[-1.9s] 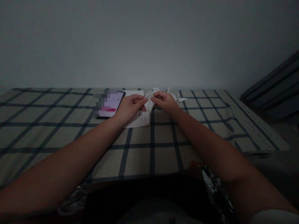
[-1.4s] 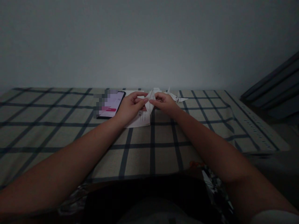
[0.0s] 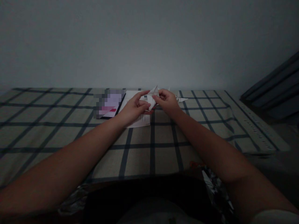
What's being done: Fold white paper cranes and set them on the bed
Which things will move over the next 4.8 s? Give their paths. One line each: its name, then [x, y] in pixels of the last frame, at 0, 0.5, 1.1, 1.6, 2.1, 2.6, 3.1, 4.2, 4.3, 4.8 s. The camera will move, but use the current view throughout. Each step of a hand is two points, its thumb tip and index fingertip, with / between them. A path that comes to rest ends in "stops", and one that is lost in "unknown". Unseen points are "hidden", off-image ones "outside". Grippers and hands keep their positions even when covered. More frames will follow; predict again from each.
left hand: [152, 106]/[150, 92] [152, 110]/[151, 91] [152, 107]/[150, 93] [152, 108]/[151, 94] [152, 104]/[147, 93] [152, 105]/[146, 96] [151, 107]/[147, 98] [155, 105]/[150, 108] stops

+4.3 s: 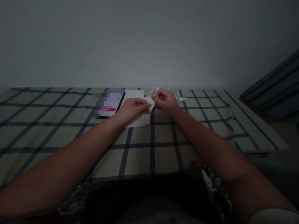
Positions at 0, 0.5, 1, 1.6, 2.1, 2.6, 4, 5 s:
partly folded white paper crane: [151, 103] [152, 102] [152, 101] [152, 102] [150, 104] [148, 105] [148, 113] [146, 113]
left hand: [154, 106]/[150, 107] [154, 108]/[149, 105] [153, 110]/[150, 106] [153, 109]/[150, 108] [149, 104]/[149, 94] [149, 99]/[148, 100] [151, 102]/[147, 106] [150, 101]/[147, 105]
right hand: [151, 97]/[156, 99] [152, 97]/[157, 99] [153, 96]/[158, 98] [152, 96]/[158, 99] [150, 102]/[153, 101] [149, 101]/[150, 103] stops

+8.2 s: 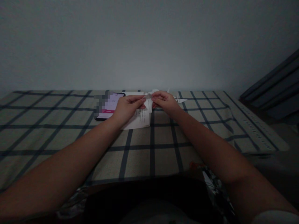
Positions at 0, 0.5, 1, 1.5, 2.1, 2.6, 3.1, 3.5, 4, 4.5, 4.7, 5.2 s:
left hand: [148, 100]/[147, 97] [146, 100]/[145, 92] [150, 102]/[146, 105] [150, 101]/[146, 107] [149, 102]/[146, 105] [149, 105]/[145, 106] [147, 98]/[144, 104] [146, 97]/[142, 101] [150, 100]/[147, 102] [148, 100]/[145, 98] stops
right hand: [150, 99]/[150, 97] [151, 99]/[150, 98] [148, 100]/[151, 99] [148, 100]/[152, 103] [149, 103]/[151, 101] [148, 106]/[149, 105] [148, 105]/[148, 106] [144, 111]/[149, 115] [147, 100]/[151, 105] [147, 101]/[150, 101] stops

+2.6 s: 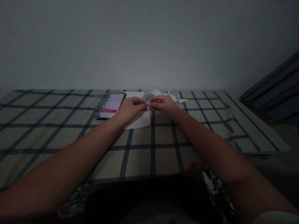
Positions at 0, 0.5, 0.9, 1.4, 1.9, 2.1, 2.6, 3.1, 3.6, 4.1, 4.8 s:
partly folded white paper crane: [148, 100] [146, 99] [145, 102] [147, 103] [148, 102] [148, 102] [148, 103] [147, 101] [147, 103] [144, 105] [147, 102]
left hand: [150, 105]/[146, 106] [147, 98]/[145, 104] [147, 96]/[143, 101] [150, 100]/[147, 101] [148, 100]/[146, 97] [148, 101]/[143, 97] [148, 100]/[144, 98] [146, 99]/[142, 96] [148, 101]/[145, 95] [146, 100]/[146, 96] [146, 96]/[147, 97]
right hand: [149, 105]/[150, 105] [149, 105]/[149, 106] [145, 111]/[150, 115] [148, 99]/[152, 105] [148, 101]/[151, 101] [148, 101]/[151, 100] [148, 102]/[150, 101] [151, 100]/[151, 95] [149, 100]/[149, 100] [148, 104]/[146, 101] [149, 100]/[149, 102]

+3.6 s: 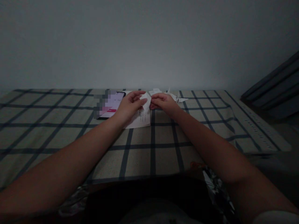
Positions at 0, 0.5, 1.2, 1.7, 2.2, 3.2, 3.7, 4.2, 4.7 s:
left hand: [148, 100]/[145, 94] [146, 99]/[146, 95] [146, 95]/[147, 97] [150, 102]/[147, 93] [149, 101]/[142, 98] [144, 99]/[143, 90] [143, 100]/[145, 91] [145, 102]/[148, 94] [149, 100]/[147, 99]

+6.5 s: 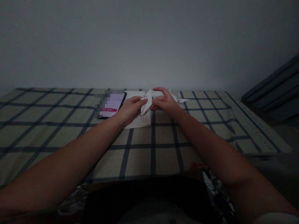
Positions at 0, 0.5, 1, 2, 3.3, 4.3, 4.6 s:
left hand: [150, 101]/[147, 99] [147, 101]/[145, 103] [150, 104]/[148, 103] [151, 106]/[151, 104] [153, 107]/[153, 104] [151, 105]/[150, 95] [152, 105]/[150, 104]
right hand: [151, 102]/[152, 91] [150, 107]/[145, 103] [152, 109]/[149, 105] [151, 106]/[150, 106] [152, 104]/[153, 105] [151, 102]/[152, 103] [151, 103]/[154, 106]

